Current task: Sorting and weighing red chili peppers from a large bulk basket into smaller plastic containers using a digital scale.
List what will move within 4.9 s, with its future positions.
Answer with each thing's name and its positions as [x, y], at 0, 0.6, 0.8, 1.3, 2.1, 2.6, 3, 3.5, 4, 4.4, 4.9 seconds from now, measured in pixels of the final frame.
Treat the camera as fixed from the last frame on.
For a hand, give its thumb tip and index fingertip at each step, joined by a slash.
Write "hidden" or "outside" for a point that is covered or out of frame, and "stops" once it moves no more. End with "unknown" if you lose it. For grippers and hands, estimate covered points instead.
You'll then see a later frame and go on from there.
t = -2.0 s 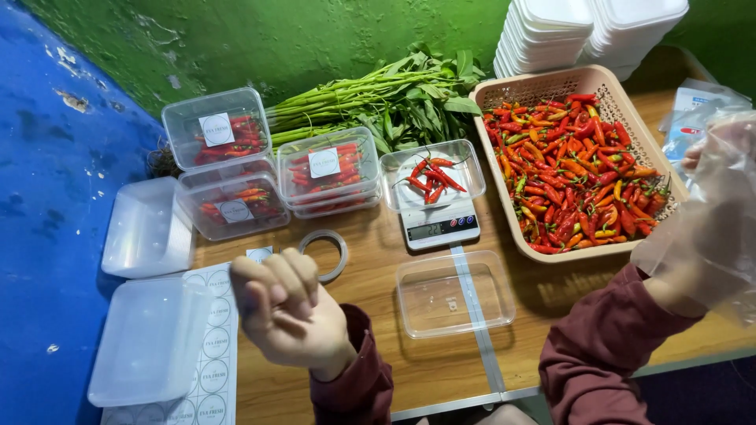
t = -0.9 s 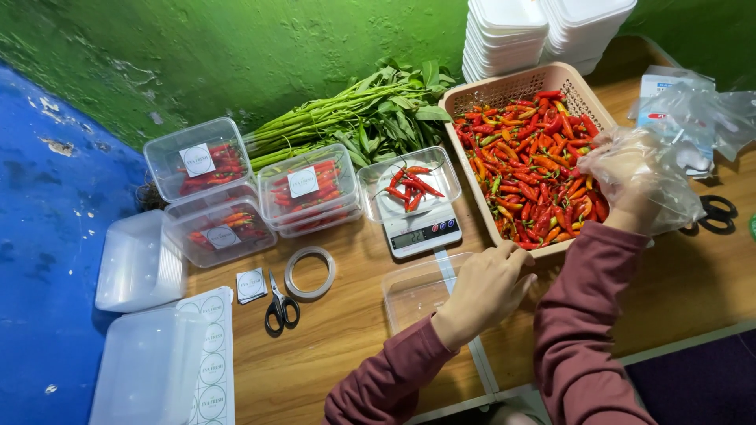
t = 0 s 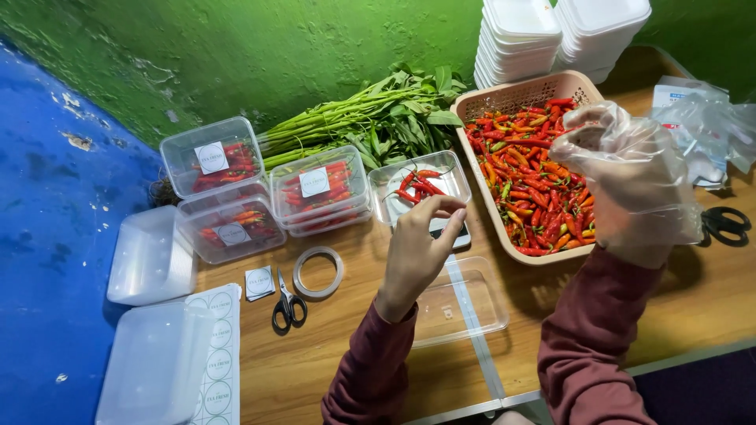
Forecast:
long red chili pepper: hidden [433, 150] [432, 149] [424, 149] [428, 147] [449, 168] [457, 166] [453, 165] [413, 197] stops
left hand: [465, 212]/[465, 209] [459, 192]/[471, 190] [450, 188]/[462, 184] [439, 187]/[451, 184] [445, 190]/[456, 201] [449, 190]/[458, 200] [451, 190]/[459, 199] [444, 190]/[445, 198] [396, 204]/[398, 210] [342, 182]/[353, 187] [165, 289]/[197, 305]
right hand: [555, 152]/[566, 124] [461, 173]/[449, 160] [453, 175]/[439, 157] [440, 169]/[419, 158] [430, 170]/[421, 137] [439, 151]/[441, 134] [454, 137]/[457, 130] [483, 119]/[491, 109] [511, 113]/[527, 98] [559, 93]/[578, 89] unknown

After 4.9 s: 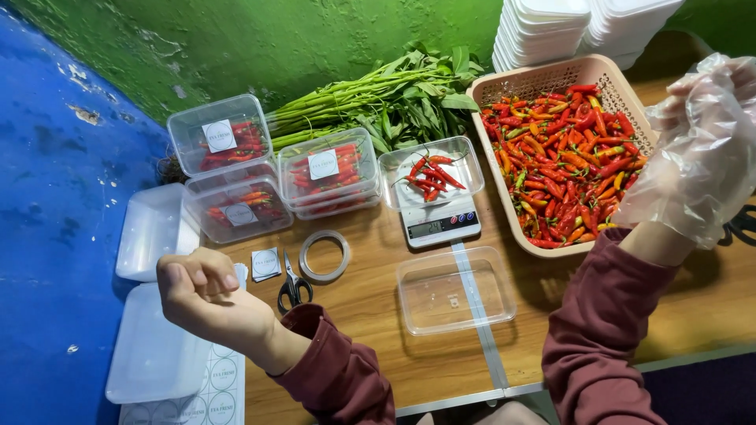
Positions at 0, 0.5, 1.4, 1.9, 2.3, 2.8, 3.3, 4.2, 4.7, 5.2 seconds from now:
curved orange chili pepper: hidden hidden hidden hidden [558, 83] [537, 169] [524, 187] [446, 154] [432, 192] [434, 206]
slender red chili pepper: hidden hidden hidden hidden [574, 76] [560, 132] [541, 209] hidden hidden hidden
left hand: [174, 274]/[206, 291] [233, 245]/[266, 270] [544, 212]/[535, 212] [524, 193]/[512, 198] [517, 190]/[504, 194] [492, 192]/[490, 185] [503, 189]/[499, 184] [439, 176]/[441, 176] [413, 196]/[412, 194] [442, 212]/[441, 203]

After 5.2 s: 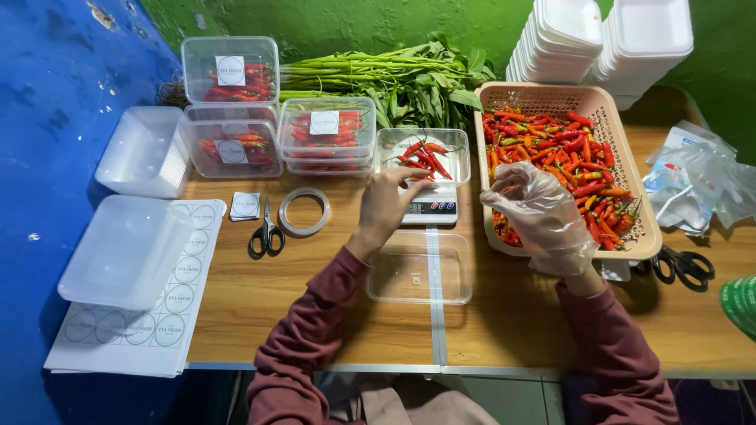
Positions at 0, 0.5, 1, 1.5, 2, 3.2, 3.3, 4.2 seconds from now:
slender red chili pepper: hidden [471, 202] [453, 188] [450, 186] [458, 191] [427, 157] stops
left hand: [429, 182]/[430, 174] [443, 194]/[442, 191] [420, 172]/[420, 169] [410, 170]/[411, 169] [422, 179]/[422, 177] [434, 185]/[433, 191] stops
right hand: [483, 191]/[478, 180] [461, 207]/[465, 185] [472, 202]/[464, 191] [466, 198]/[464, 187] [472, 196]/[473, 186] [587, 125]/[584, 130] [581, 122]/[576, 142] [543, 141]/[547, 124]

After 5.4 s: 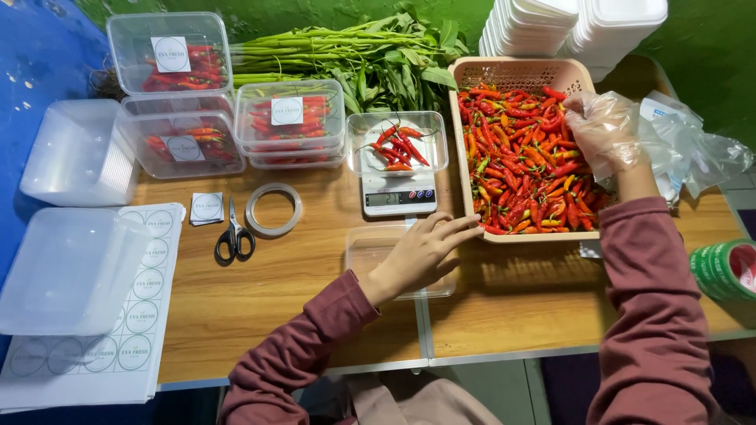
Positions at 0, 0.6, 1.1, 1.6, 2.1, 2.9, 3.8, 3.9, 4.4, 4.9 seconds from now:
orange-red chili pepper: hidden hidden [515, 127] [459, 177] [455, 194] hidden [452, 171] [447, 178] [442, 187] [394, 154]
left hand: [457, 259]/[483, 227] [452, 258]/[479, 228] [449, 259]/[478, 228] [450, 259]/[476, 228] [451, 259]/[477, 229] [451, 258]/[476, 229] [430, 196]/[423, 183] [431, 196]/[418, 179] [432, 198]/[431, 184] [382, 165]/[377, 161]
right hand: [573, 113]/[561, 109] [567, 99]/[555, 90] [523, 123]/[521, 101] [476, 178]/[477, 135] [452, 196]/[450, 177] [505, 115]/[528, 99] [462, 162]/[464, 150] [454, 168]/[457, 159] [450, 175]/[451, 175] [480, 149]/[472, 153]

